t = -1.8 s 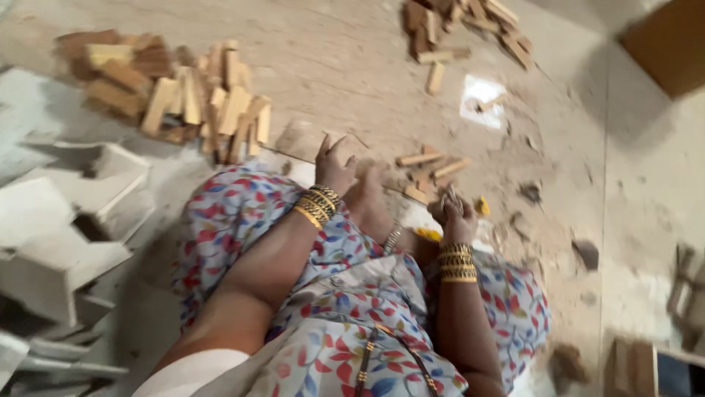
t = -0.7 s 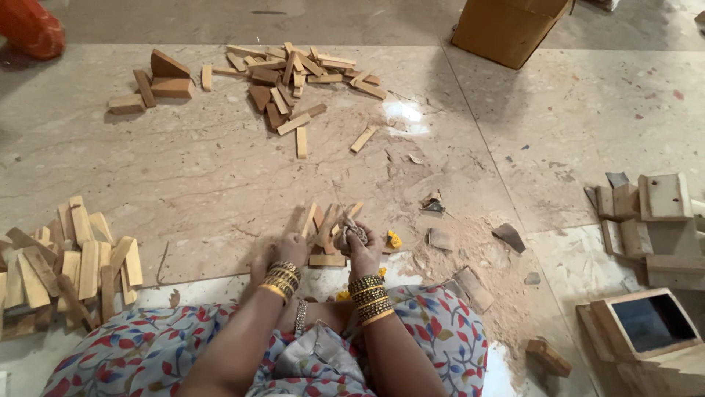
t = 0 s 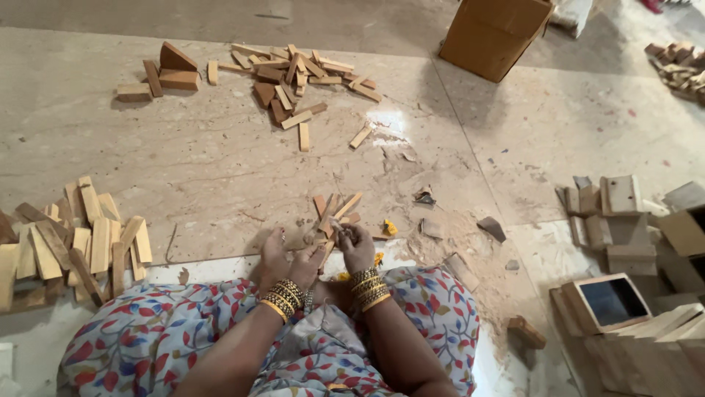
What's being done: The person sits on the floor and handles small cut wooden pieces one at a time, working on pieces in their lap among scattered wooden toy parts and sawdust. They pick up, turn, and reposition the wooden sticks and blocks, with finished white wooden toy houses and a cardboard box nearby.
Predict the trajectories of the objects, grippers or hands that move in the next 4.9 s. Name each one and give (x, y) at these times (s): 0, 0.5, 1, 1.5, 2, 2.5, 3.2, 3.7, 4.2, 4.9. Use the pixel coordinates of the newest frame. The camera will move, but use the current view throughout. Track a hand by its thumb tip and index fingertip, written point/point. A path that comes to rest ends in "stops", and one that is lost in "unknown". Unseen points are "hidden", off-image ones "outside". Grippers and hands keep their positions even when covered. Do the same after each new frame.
crumpled sandpaper piece: (340, 229) (332, 220) (309, 222) (301, 228) (299, 241) (327, 224) (319, 234) (331, 223) (334, 226) (342, 229)
pale wooden stick: (326, 250) (314, 234) (297, 224) (282, 224) (278, 242) (304, 243) (290, 248) (295, 244) (293, 240) (57, 234)
left hand: (326, 246)/(332, 250) (296, 221)/(302, 223) (296, 215)/(284, 204) (287, 217)/(274, 203) (287, 228)/(277, 216) (315, 253)/(311, 247) (308, 248)/(306, 239) (307, 249)/(304, 241) (309, 244)/(301, 240) (109, 210)/(87, 233)
right hand: (337, 238)/(338, 233) (326, 225)/(330, 219) (315, 224)/(316, 218) (312, 227)/(312, 221) (304, 242)/(307, 236) (326, 233)/(330, 226) (318, 237)/(321, 230) (320, 230)/(326, 227) (326, 220)/(330, 218) (336, 220)/(342, 216)

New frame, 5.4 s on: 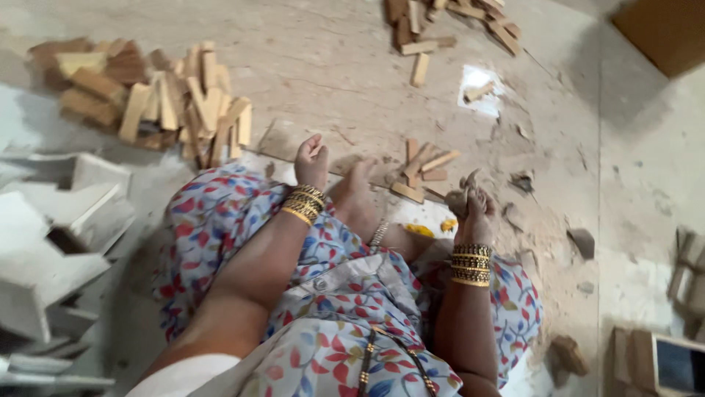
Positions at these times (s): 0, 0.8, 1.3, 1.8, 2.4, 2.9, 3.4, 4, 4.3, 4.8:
crumpled sandpaper piece: (467, 193) (449, 196) (436, 199) (399, 205) (386, 210) (386, 212) (387, 204) (424, 183) (407, 189) (377, 193)
tan wooden stick: (407, 192) (388, 194) (383, 202) (382, 205) (373, 210) (372, 209) (376, 207) (393, 192) (387, 196) (367, 191)
left hand: (327, 143)/(319, 132) (371, 202)/(373, 194) (378, 202)/(381, 200) (379, 196)/(381, 199) (370, 197)/(369, 210) (373, 199)/(378, 203) (383, 189)/(388, 196) (377, 170)/(382, 174) (370, 160)/(386, 177) (367, 163)/(357, 159)
right hand: (473, 194)/(480, 188) (456, 198)/(462, 191) (436, 192)/(442, 184) (394, 203)/(396, 195) (383, 208)/(384, 203) (379, 212)/(382, 203) (389, 204)/(390, 196) (419, 188)/(423, 184) (405, 189)/(402, 188) (376, 200)/(379, 189)

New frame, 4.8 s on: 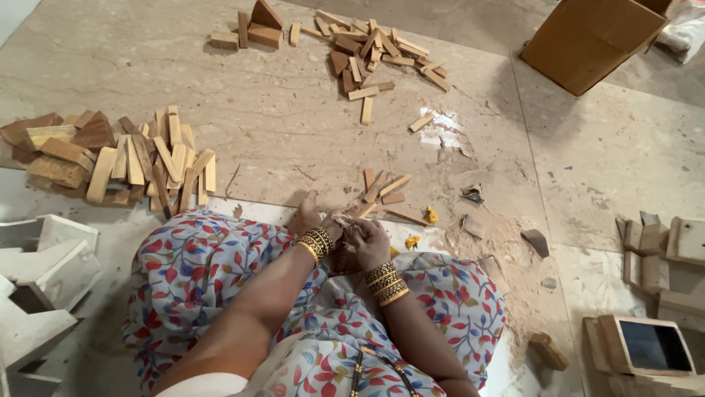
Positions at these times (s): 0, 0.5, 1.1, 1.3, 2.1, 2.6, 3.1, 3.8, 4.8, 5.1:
crumpled sandpaper piece: (350, 225) (393, 212) (369, 221) (387, 218) (388, 222) (371, 228) (405, 226) (426, 228) (366, 220) (350, 225)
tan wooden stick: (340, 223) (365, 221) (360, 227) (372, 225) (370, 226) (357, 234) (222, 153) hidden (185, 143) (185, 143)
brown wooden stick: (376, 186) (376, 186) (376, 186) (376, 186) (376, 186) (376, 186) (376, 186) (376, 186) (343, 230) (342, 229)
left hand: (338, 199)/(328, 197) (362, 215)/(362, 222) (360, 228)/(360, 224) (365, 230)/(363, 226) (362, 234)/(362, 227) (365, 233)/(366, 230) (256, 171)/(231, 161) (317, 213)/(311, 197) (327, 228)/(332, 239) (336, 220)/(337, 231)
right hand: (350, 231)/(352, 221) (393, 209)/(394, 205) (369, 224)/(368, 216) (381, 221)/(382, 215) (377, 225)/(380, 218) (377, 227)/(377, 219) (400, 218)/(405, 216) (430, 225)/(435, 220) (362, 217)/(363, 210) (348, 227)/(348, 217)

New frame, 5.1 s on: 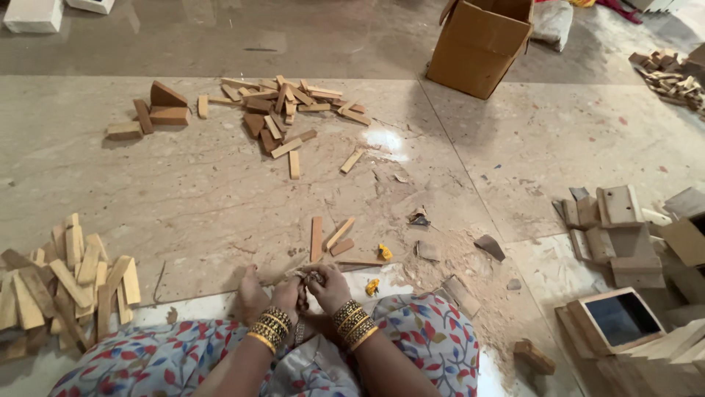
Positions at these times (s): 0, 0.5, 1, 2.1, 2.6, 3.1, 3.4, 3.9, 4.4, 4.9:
crumpled sandpaper piece: (312, 276) (318, 277) (331, 259) (319, 270) (315, 275) (315, 281) (342, 250) (325, 266) (323, 268) (346, 261)
brown wooden stick: (302, 287) (306, 287) (309, 270) (305, 277) (303, 282) (302, 289) (318, 271) (313, 280) (311, 282) (321, 281)
left hand: (298, 274)/(302, 285) (312, 263)/(319, 264) (302, 257)/(313, 261) (262, 247)/(302, 257) (275, 253)/(308, 264) (287, 255)/(308, 261) (308, 261)/(320, 268) (322, 273)/(319, 271) (321, 275)/(319, 274) (326, 280)/(323, 276)
right hand: (310, 279)/(308, 269) (321, 272)/(315, 263) (328, 263)/(326, 259) (320, 270)/(316, 262) (320, 277)/(315, 266) (320, 280)/(319, 269) (343, 250)/(343, 242) (327, 269)/(321, 258) (331, 263)/(329, 257) (339, 266)/(339, 260)

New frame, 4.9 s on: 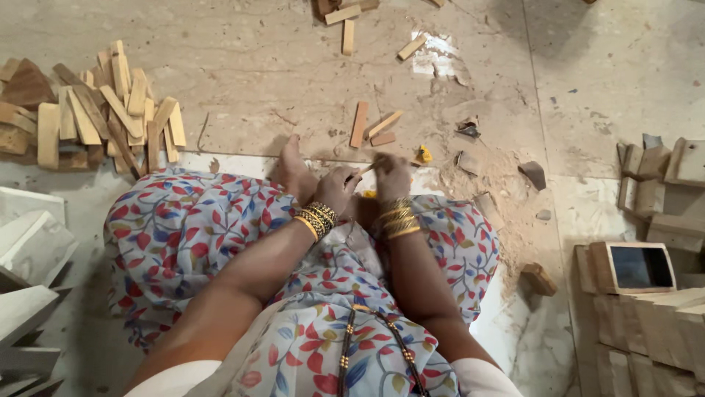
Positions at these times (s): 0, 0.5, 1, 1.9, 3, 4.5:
brown wooden stick: (359, 174) (367, 169) (365, 172) (362, 160) (358, 168) (356, 168)
left hand: (358, 177)/(355, 172) (359, 179)/(356, 175) (363, 180)/(361, 172) (361, 171)/(369, 161) (352, 173)/(353, 165) (352, 171)/(354, 162)
right hand: (373, 166)/(374, 160) (377, 162)/(378, 157) (381, 153)/(391, 147) (373, 160)/(375, 155) stops

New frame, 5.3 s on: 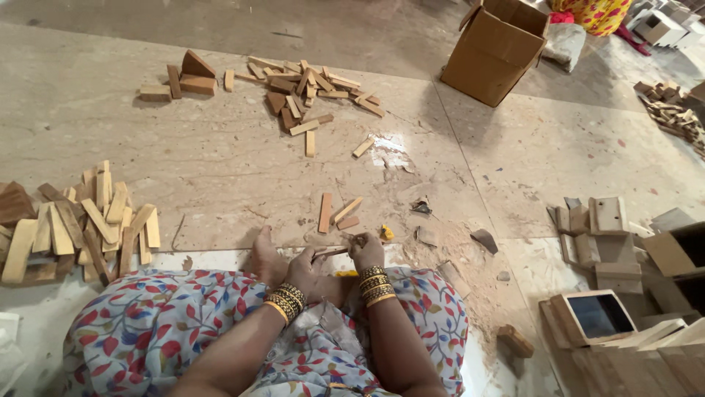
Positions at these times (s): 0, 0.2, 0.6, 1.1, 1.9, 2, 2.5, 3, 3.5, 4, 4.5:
crumpled sandpaper piece: (356, 240) (333, 243) (344, 239) (327, 251) (355, 242) (350, 243) (325, 249) (340, 247) (349, 239) stops
brown wooden stick: (332, 251) (319, 250) (326, 248) (316, 254) (321, 251) (320, 250) (316, 254) (323, 252) (329, 251) stops
right hand: (347, 244)/(351, 241) (331, 247)/(333, 242) (338, 246)/(341, 240) (332, 256)/(335, 247) (347, 238)/(350, 235) (344, 240)/(347, 237) (336, 250)/(333, 245) (339, 249)/(340, 242) (341, 247)/(345, 239) (338, 248)/(343, 241) (338, 248)/(342, 244)

